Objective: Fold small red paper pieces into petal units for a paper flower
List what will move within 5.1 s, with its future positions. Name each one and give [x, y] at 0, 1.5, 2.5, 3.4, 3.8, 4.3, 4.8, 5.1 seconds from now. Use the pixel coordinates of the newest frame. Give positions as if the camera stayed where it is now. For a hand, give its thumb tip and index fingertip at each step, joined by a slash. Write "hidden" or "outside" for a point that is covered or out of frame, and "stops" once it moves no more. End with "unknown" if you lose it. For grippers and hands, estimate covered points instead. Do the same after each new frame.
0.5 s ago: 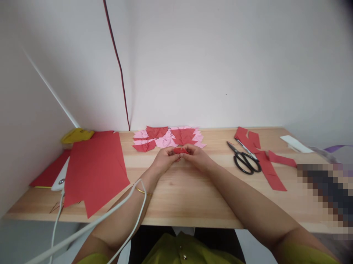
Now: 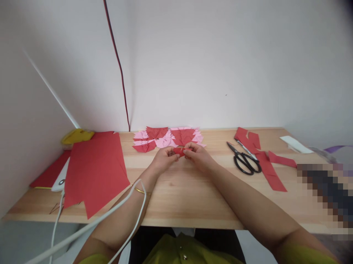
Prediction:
small folded red paper petal: [179, 151] [179, 149] [178, 148] [174, 148] stops
left hand: [182, 156]/[179, 155] [180, 154]/[178, 152] [171, 143]/[171, 145] [179, 152]/[175, 146] [178, 150]/[171, 154] stops
right hand: [183, 150]/[186, 151] [180, 154]/[180, 155] [181, 154]/[183, 156] [184, 149]/[186, 152] [181, 152]/[182, 152] [204, 136]/[204, 137] [240, 144]/[245, 146] [244, 146]/[245, 149]

